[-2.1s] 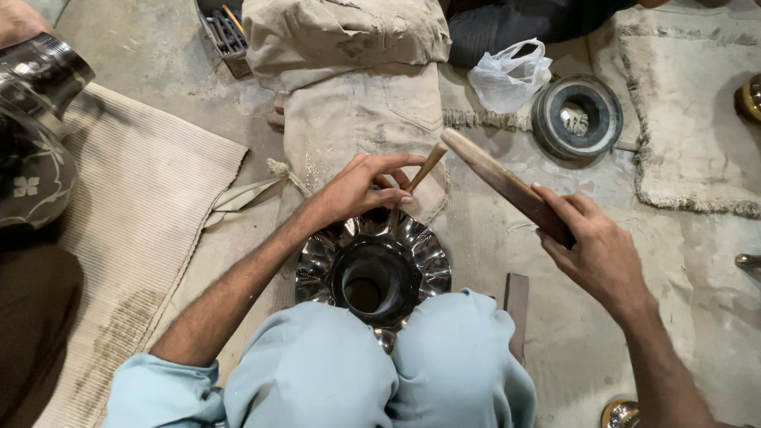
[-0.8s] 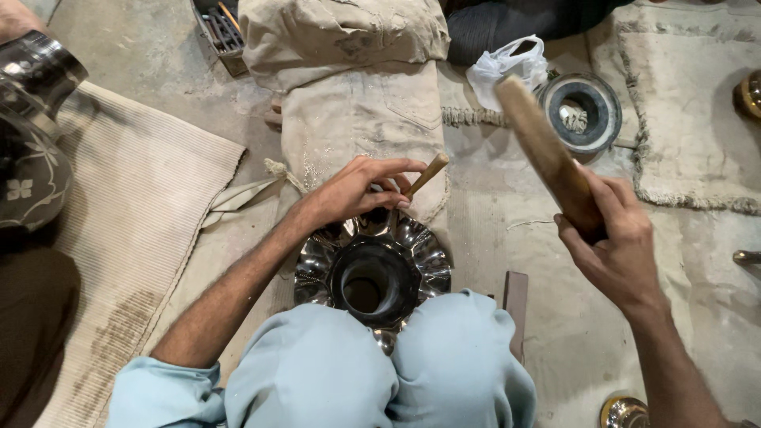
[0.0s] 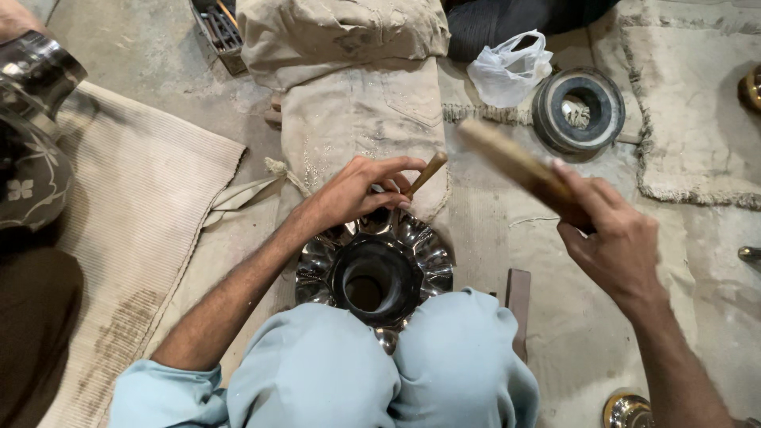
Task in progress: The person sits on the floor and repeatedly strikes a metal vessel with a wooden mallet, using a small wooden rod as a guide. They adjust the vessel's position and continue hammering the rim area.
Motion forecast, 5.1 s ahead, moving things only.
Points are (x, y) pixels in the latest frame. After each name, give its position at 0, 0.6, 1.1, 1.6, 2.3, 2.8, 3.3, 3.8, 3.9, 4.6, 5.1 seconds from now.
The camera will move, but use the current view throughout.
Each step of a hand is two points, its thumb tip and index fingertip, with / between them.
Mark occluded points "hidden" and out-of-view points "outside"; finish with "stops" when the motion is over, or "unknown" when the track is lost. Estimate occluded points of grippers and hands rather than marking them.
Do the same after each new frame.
long wooden mallet stick: (541, 182) (550, 168) (549, 172) (553, 172) (548, 198) (547, 199) (545, 205) (537, 212) (541, 189) (550, 168) (550, 168)
left hand: (407, 204)/(428, 164) (407, 206)/(427, 168) (408, 208)/(428, 170) (408, 210)/(426, 172) (409, 210)/(425, 171) (408, 212)/(422, 171) (408, 195)/(416, 154) (416, 193)/(417, 149) (416, 193)/(415, 150) (417, 190)/(417, 150) (418, 194)/(423, 152)
right hand: (556, 220)/(558, 160) (559, 216)/(567, 158) (558, 220)/(564, 161) (559, 221)/(563, 163) (563, 223)/(555, 168) (561, 225)/(553, 171) (559, 232)/(542, 177) (545, 234)/(522, 186) (546, 217)/(536, 166) (564, 193)/(546, 139) (560, 198)/(549, 141)

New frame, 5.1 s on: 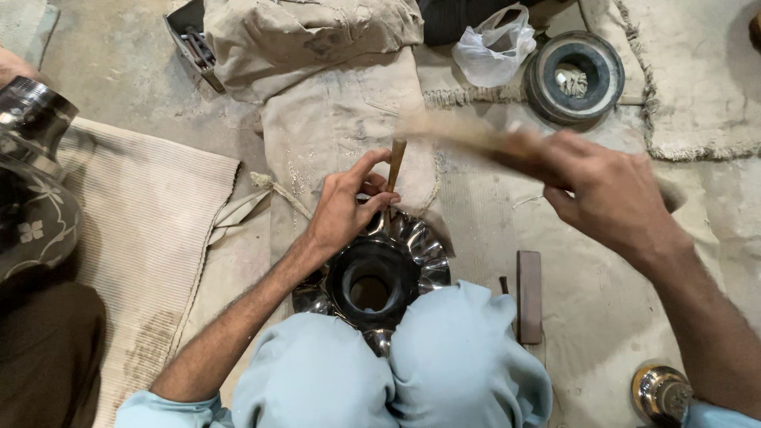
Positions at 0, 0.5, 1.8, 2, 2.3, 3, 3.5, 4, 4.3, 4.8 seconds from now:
long wooden mallet stick: (529, 156) (527, 161) (529, 172) (526, 176) (528, 173) (525, 178) (512, 185) (462, 170) (436, 173) (395, 174)
small wooden-handled rod: (394, 171) (395, 172) (398, 176) (396, 177) (398, 178) (397, 182) (394, 185) (235, 210) (192, 259) (254, 285)
left hand: (396, 198)/(395, 155) (397, 199)/(395, 156) (395, 206)/(397, 161) (395, 207)/(395, 162) (393, 207)/(396, 162) (392, 211)/(397, 167) (382, 206)/(394, 167) (237, 237)/(230, 216) (222, 275)/(208, 261) (263, 298)/(275, 303)
right hand: (545, 185)/(523, 128) (546, 187)/(521, 132) (545, 198)/(526, 145) (541, 200)/(520, 146) (542, 199)/(520, 146) (538, 199)/(516, 146) (530, 206)/(505, 160) (453, 172)/(420, 172) (431, 156)/(391, 182) (392, 163)/(354, 179)

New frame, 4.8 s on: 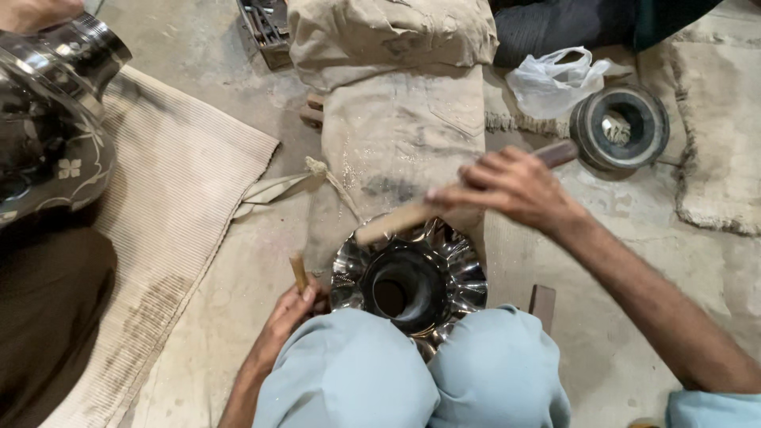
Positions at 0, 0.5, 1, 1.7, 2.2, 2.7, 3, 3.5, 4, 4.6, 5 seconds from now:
long wooden mallet stick: (467, 194) (482, 206) (487, 210) (533, 217) (569, 246) (602, 294) (575, 357) (536, 395) (499, 370) (488, 302) (495, 301)
dark metal vase with ruffled rim: (408, 283) (408, 283) (408, 283) (408, 283) (408, 283) (413, 294) (419, 296) (418, 303) (418, 307) (416, 302) (417, 297)
left hand: (310, 291)/(317, 298) (326, 296)/(321, 272) (333, 294)/(325, 292) (333, 294)/(333, 290) (345, 302)/(352, 295) (367, 327)/(378, 310) (375, 338)/(379, 321) (363, 334)/(370, 324) (339, 312)/(382, 321) (316, 293)/(375, 299) (334, 293)/(378, 295)
right hand: (463, 181)/(428, 192) (484, 195)/(442, 211) (485, 206)/(441, 209) (539, 209)/(491, 217) (569, 238)/(521, 245) (594, 298)/(535, 280) (575, 368)/(523, 332) (533, 411)/(489, 367) (512, 394)/(465, 357) (486, 316)/(445, 298) (506, 302)/(458, 283)

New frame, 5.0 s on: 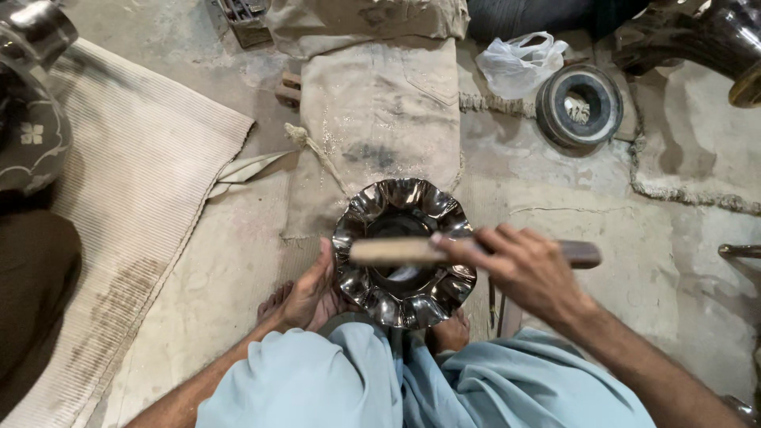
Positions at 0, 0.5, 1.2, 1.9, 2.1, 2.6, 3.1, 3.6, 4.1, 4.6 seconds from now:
long wooden mallet stick: (473, 252) (480, 298) (488, 294) (497, 288) (497, 288) (497, 288) (497, 288) hidden hidden hidden
small wooden-handled rod: hidden hidden hidden (387, 239) (396, 233) (407, 232) (403, 223) (370, 191) (291, 212) (311, 176)
dark metal vase with ruffled rim: (403, 253) (402, 253) (441, 252) (711, 241) (724, 229) (732, 222) stops
dark metal vase with ruffled rim: (743, 411) (743, 411) (743, 411) (743, 411) (743, 411) (743, 411) outside (592, 260) (409, 238) (423, 222)
left hand: (327, 246)/(367, 252) (362, 263)/(367, 257) (400, 271)/(407, 259) (394, 258)/(398, 265) (402, 252)/(402, 259) (413, 252)/(402, 263) (408, 239)/(413, 249) (386, 211)/(403, 223) (324, 224)/(308, 231) (332, 185)/(335, 195)
right hand: (484, 250)/(441, 231) (483, 301)/(495, 262) (500, 292)/(500, 244) (710, 262)/(738, 262) (728, 248)/(744, 247) outside/(703, 416) outside (656, 313)/(644, 295) (458, 245)/(448, 239) (512, 228)/(487, 231)

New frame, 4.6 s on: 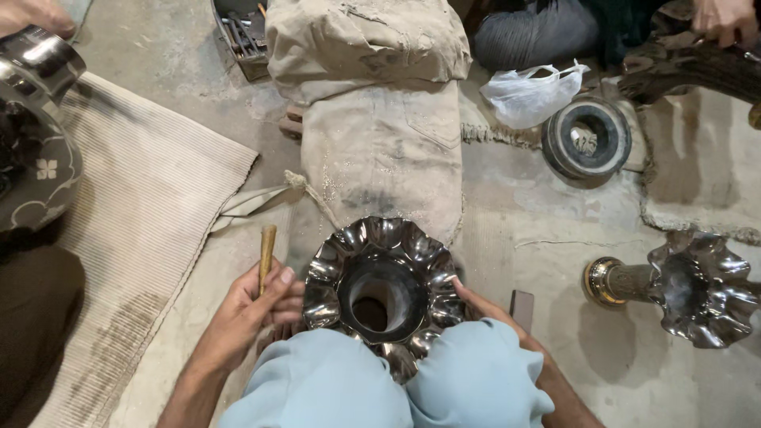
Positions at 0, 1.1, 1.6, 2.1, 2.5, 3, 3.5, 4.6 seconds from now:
long wooden mallet stick: hidden (482, 313) (588, 270) (561, 193) (544, 196) (538, 188) (546, 175) (536, 200)
small wooden-handled rod: (265, 262) (428, 183) (439, 190) (444, 193) (442, 193) (438, 193) (432, 197) (431, 207)
left hand: (287, 270)/(290, 279) (427, 214)/(428, 159) (432, 220)/(443, 176) (432, 220)/(447, 176) (431, 222)/(445, 177) (431, 222)/(442, 179) (427, 225)/(436, 181) (423, 235)/(433, 194)
right hand: (473, 302)/(450, 302) (495, 339)/(495, 341) (565, 313)/(583, 286) (564, 245)/(587, 193) (577, 239)/(565, 175) (573, 233)/(562, 169) (572, 229)/(560, 165) (567, 238)/(552, 176)

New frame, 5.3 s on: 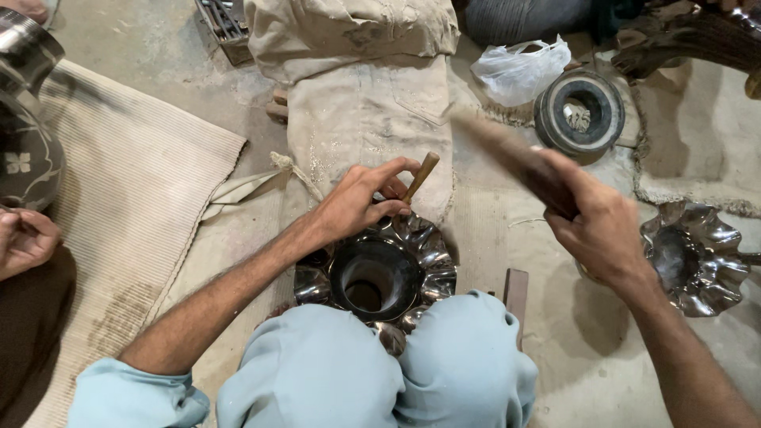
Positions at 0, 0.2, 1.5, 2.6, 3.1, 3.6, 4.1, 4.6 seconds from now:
long wooden mallet stick: (529, 170) (532, 188) (532, 167) (566, 158) (562, 147) (547, 162) (543, 174) (536, 176)
small wooden-handled rod: (417, 181) (419, 184) (423, 158) (429, 167) stops
left hand: (409, 209)/(420, 169) (409, 212)/(421, 173) (409, 184)/(426, 137) (411, 192)/(432, 150) (413, 188)/(432, 143) (412, 195)/(432, 151) (412, 198)/(432, 155) (410, 198)/(426, 153)
right hand: (543, 211)/(540, 154) (550, 221)/(537, 163) (547, 214)/(553, 160) (562, 206)/(573, 148) (567, 201)/(580, 138) (573, 206)/(572, 146) (575, 216)/(564, 157) (565, 206)/(563, 144)

